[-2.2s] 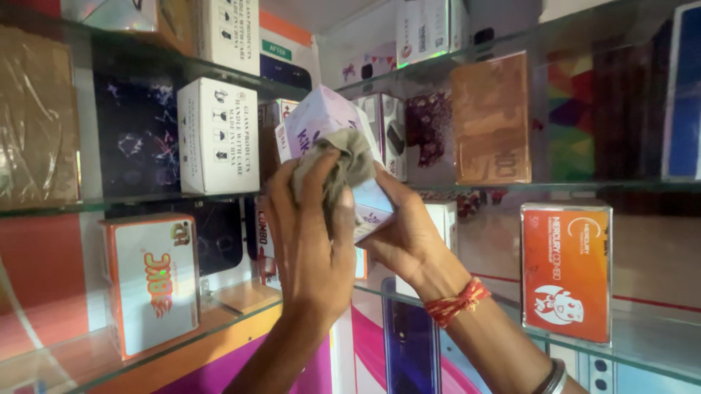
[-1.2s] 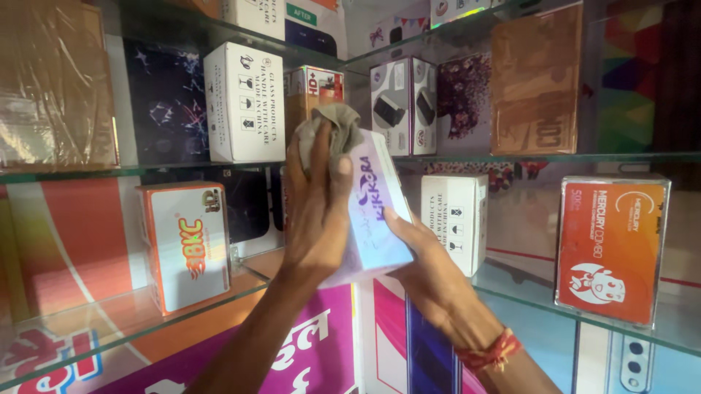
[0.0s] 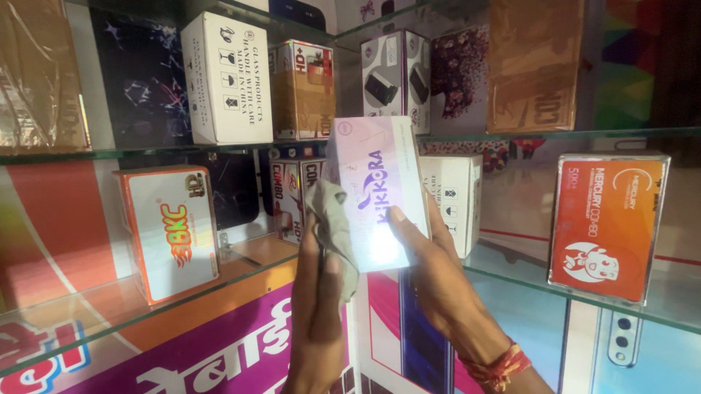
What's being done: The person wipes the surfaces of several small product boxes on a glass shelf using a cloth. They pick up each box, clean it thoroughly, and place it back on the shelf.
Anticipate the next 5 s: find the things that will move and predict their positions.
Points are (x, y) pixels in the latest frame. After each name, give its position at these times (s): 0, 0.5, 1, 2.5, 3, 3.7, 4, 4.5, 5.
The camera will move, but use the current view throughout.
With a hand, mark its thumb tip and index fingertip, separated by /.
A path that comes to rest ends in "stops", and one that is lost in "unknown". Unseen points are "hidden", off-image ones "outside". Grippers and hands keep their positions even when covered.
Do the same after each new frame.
lilac Kikkora box: (370, 195) (382, 189) (377, 187) (347, 263) (344, 238) (350, 236) (358, 259) (366, 281) (362, 292)
grey-green cloth: (334, 235) (340, 223) (396, 255) (316, 195) (356, 224) (289, 210) (273, 190) (315, 188) (310, 205)
left hand: (329, 257)/(316, 212) (330, 248)/(322, 200) (370, 274)/(383, 225) (307, 217)/(303, 173) (347, 251)/(333, 209) (303, 234)/(278, 198) (271, 193)/(283, 178) (295, 202)/(301, 199) (310, 222)/(306, 200)
right hand: (394, 216)/(401, 180) (424, 204)/(399, 189) (412, 209)/(411, 196) (357, 276)/(368, 241) (365, 256)/(370, 232) (401, 238)/(380, 220) (415, 250)/(381, 255) (422, 259)/(387, 268) (413, 275)/(385, 272)

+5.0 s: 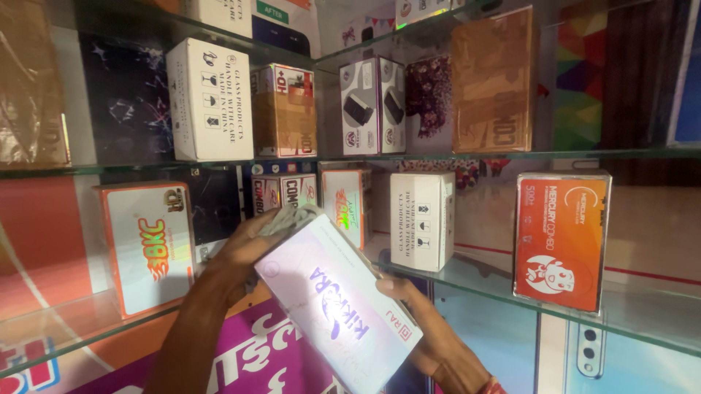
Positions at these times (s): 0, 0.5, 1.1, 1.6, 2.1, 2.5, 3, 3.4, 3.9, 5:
lilac Kikkora box: (338, 303) (347, 276) (332, 284) (331, 287) (347, 273) (363, 256) (366, 253) (354, 288) (362, 290) (358, 254)
grey-green cloth: (291, 219) (268, 248) (260, 233) (272, 205) (296, 251) (317, 275) (335, 289) (301, 218) (310, 232) (317, 243)
left hand: (290, 235)/(288, 213) (264, 234)/(289, 237) (295, 243)/(289, 231) (269, 233)/(276, 198) (288, 271)/(293, 231) (314, 317)/(315, 266) (329, 313)/(320, 232) (282, 223)/(286, 175) (296, 238)/(303, 195) (307, 261)/(284, 218)
right hand: (386, 286)/(362, 284) (397, 270)/(354, 269) (373, 272)/(355, 271) (364, 289)/(364, 245) (385, 268)/(371, 269) (400, 251)/(372, 248) (402, 250)/(370, 250) (390, 278)/(360, 278) (401, 274)/(359, 273) (403, 242)/(355, 244)

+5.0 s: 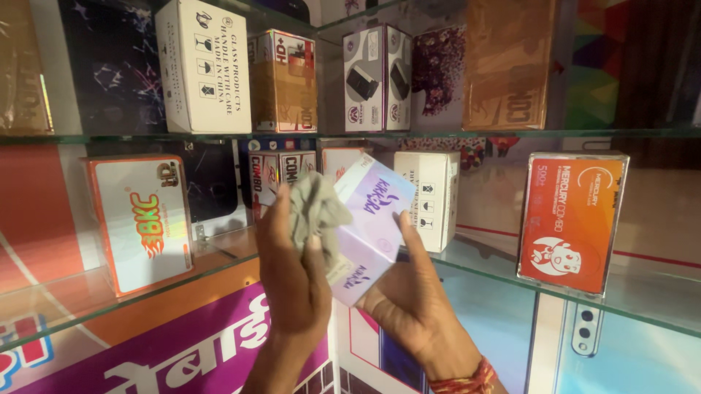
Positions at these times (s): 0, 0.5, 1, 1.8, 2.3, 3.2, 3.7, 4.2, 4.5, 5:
lilac Kikkora box: (359, 230) (379, 213) (394, 217) (389, 223) (401, 216) (383, 202) (381, 197) (347, 234) (350, 261) (347, 274)
grey-green cloth: (318, 217) (334, 215) (340, 211) (313, 225) (345, 221) (297, 220) (323, 241) (349, 211) (344, 210) (332, 211)
left hand: (307, 235)/(282, 190) (335, 252)/(308, 193) (344, 252)/(319, 188) (313, 260)/(300, 214) (350, 270)/(313, 214) (311, 264)/(286, 228) (324, 269)/(295, 220) (352, 253)/(337, 200) (367, 241)/(360, 194) (343, 215)/(332, 173)
right hand: (407, 217)/(355, 220) (384, 225)/(350, 239) (375, 239)/(367, 241) (391, 241)/(362, 254) (384, 242)/(354, 244) (382, 230)/(363, 219) (373, 236)/(375, 235) (332, 295)/(373, 236) (333, 311)/(373, 233) (359, 316)/(382, 234)

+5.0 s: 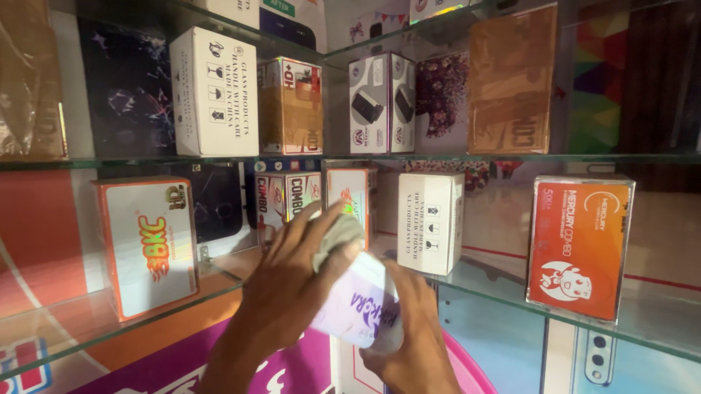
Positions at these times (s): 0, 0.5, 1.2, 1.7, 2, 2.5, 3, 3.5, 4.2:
lilac Kikkora box: (353, 301) (334, 312) (338, 336) (362, 340) (368, 353) (374, 373) (379, 376) (379, 376) (361, 357)
grey-green cloth: (340, 238) (288, 254) (293, 249) (312, 280) (315, 295) (324, 329) (331, 332) (327, 346) (316, 348)
left hand: (351, 243)/(339, 199) (292, 230)/(297, 207) (284, 245)/(288, 224) (291, 250)/(321, 239) (300, 264)/(315, 253) (311, 298)/(318, 283) (319, 300)/(330, 288) (317, 297)/(331, 295) (304, 296)/(326, 292)
right hand: (365, 345)/(389, 261) (370, 356)/(363, 273) (381, 378)/(369, 284) (394, 340)/(380, 300) (401, 350)/(384, 312) (406, 372)/(393, 336) (415, 372)/(416, 350) (416, 372)/(398, 351) (394, 355)/(386, 340)

